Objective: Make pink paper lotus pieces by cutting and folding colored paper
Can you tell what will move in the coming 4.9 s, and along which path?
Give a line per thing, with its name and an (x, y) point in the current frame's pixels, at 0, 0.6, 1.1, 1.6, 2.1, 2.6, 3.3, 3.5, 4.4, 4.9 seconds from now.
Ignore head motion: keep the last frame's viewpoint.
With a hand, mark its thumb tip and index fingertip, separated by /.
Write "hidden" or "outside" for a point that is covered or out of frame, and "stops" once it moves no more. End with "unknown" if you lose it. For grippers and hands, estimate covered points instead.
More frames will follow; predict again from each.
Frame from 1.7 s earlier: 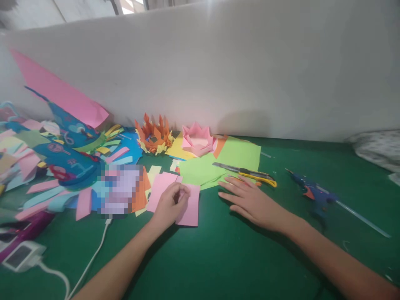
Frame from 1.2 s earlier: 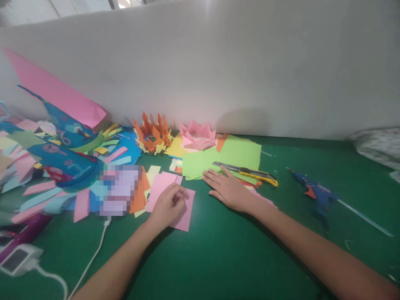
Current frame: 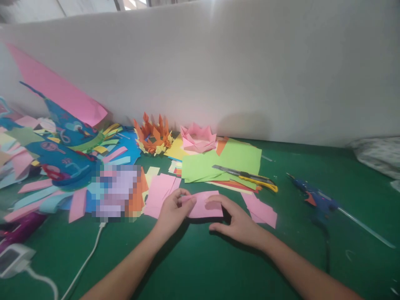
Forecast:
small pink paper sheet: (202, 204) (208, 211) (210, 218) (211, 214) (211, 214) (211, 213) (208, 210) (202, 209) stops
left hand: (197, 199)/(189, 200) (202, 209)/(202, 206) (208, 216)/(205, 210) (209, 214)/(206, 212) (208, 214)/(197, 213) (207, 213)/(202, 214) (202, 211)/(206, 212) (199, 210)/(204, 211) (197, 211)/(201, 217) (196, 212)/(200, 214)
right hand: (211, 226)/(205, 206) (211, 212)/(212, 216) (210, 211)/(210, 199) (208, 210)/(209, 213) (207, 209)/(209, 213) (207, 207)/(213, 215) (209, 204)/(213, 205) (212, 201)/(216, 201) (207, 214)/(199, 212) (206, 217)/(199, 215)

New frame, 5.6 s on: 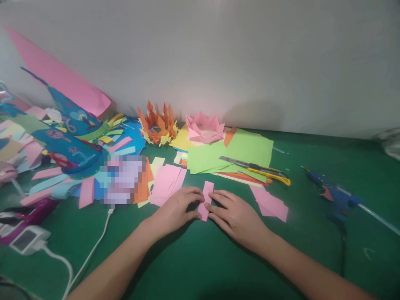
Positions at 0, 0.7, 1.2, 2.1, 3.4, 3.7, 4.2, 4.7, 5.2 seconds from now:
left hand: (201, 215)/(207, 205) (204, 218)/(206, 205) (209, 222)/(208, 203) (215, 221)/(203, 209) (199, 216)/(196, 202) (197, 218)/(197, 202) (199, 197)/(199, 197) (199, 200)/(201, 203) (199, 203)/(205, 206)
right hand: (212, 212)/(204, 206) (210, 222)/(207, 218) (215, 208)/(212, 211) (216, 188)/(211, 180) (206, 207)/(202, 188) (213, 197)/(210, 203) (216, 197)/(210, 200) (208, 210)/(207, 214) (206, 205)/(210, 211)

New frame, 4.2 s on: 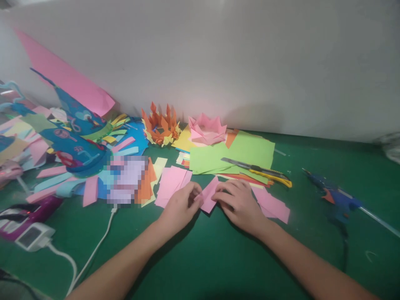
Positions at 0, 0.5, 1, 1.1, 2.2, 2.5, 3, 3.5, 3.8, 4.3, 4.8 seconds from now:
left hand: (202, 197)/(202, 197) (202, 200)/(204, 203) (201, 203)/(207, 206) (201, 203)/(207, 206) (205, 206)/(207, 206) (204, 207)/(207, 206) stops
right hand: (219, 197)/(213, 201) (211, 210)/(209, 214) (208, 206)/(213, 211) (209, 204)/(215, 211) (209, 204)/(216, 208) (209, 204)/(216, 208) (208, 204)/(216, 208) (208, 205)/(216, 209) (209, 206)/(215, 207) (214, 206)/(207, 210) (218, 212)/(205, 212)

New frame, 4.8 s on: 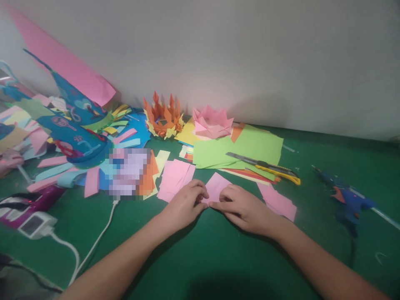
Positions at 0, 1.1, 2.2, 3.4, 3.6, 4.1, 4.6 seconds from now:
right hand: (223, 208)/(208, 206) (223, 208)/(207, 206) (218, 205)/(214, 204) (215, 197)/(216, 200) stops

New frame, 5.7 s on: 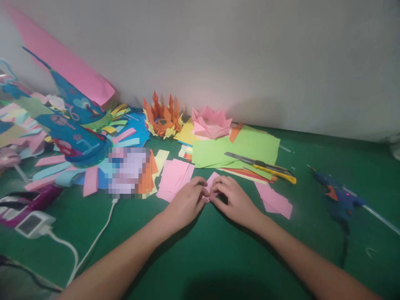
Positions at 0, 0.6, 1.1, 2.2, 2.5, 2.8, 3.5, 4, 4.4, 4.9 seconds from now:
small pink paper sheet: (210, 187) (210, 186) (210, 187) (211, 187) (211, 187) (211, 187) (209, 189) (211, 188) (215, 187) (220, 198)
left hand: (205, 197)/(208, 200) (206, 197)/(209, 200) (205, 198)/(208, 200) (207, 198)/(209, 199) (207, 198)/(210, 197) (204, 199)/(210, 202) (196, 208)/(202, 219) (201, 206)/(207, 210) (202, 204)/(209, 210) (202, 199)/(210, 201)
right hand: (212, 195)/(212, 199) (212, 194)/(211, 196) (211, 194)/(212, 196) (212, 194)/(211, 193) (217, 194)/(211, 193) (216, 193)/(211, 192) (216, 194)/(213, 193) (221, 194)/(213, 192) (234, 191)/(219, 186) (220, 190)/(212, 186)

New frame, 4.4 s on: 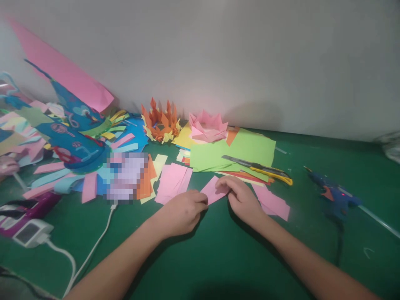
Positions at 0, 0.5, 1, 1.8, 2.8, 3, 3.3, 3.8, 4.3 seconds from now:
small pink paper sheet: (213, 190) (218, 201) (224, 214) stops
left hand: (200, 208)/(208, 213) (200, 203)/(208, 205) (195, 203)/(210, 201) (197, 204)/(212, 205) stops
right hand: (232, 194)/(217, 189) (217, 194)/(210, 189) (220, 201)/(209, 188) (217, 191)/(212, 195) (215, 200)/(211, 200) (215, 200)/(211, 200) (215, 200)/(211, 200) (220, 201)/(212, 204) (225, 196)/(217, 202)

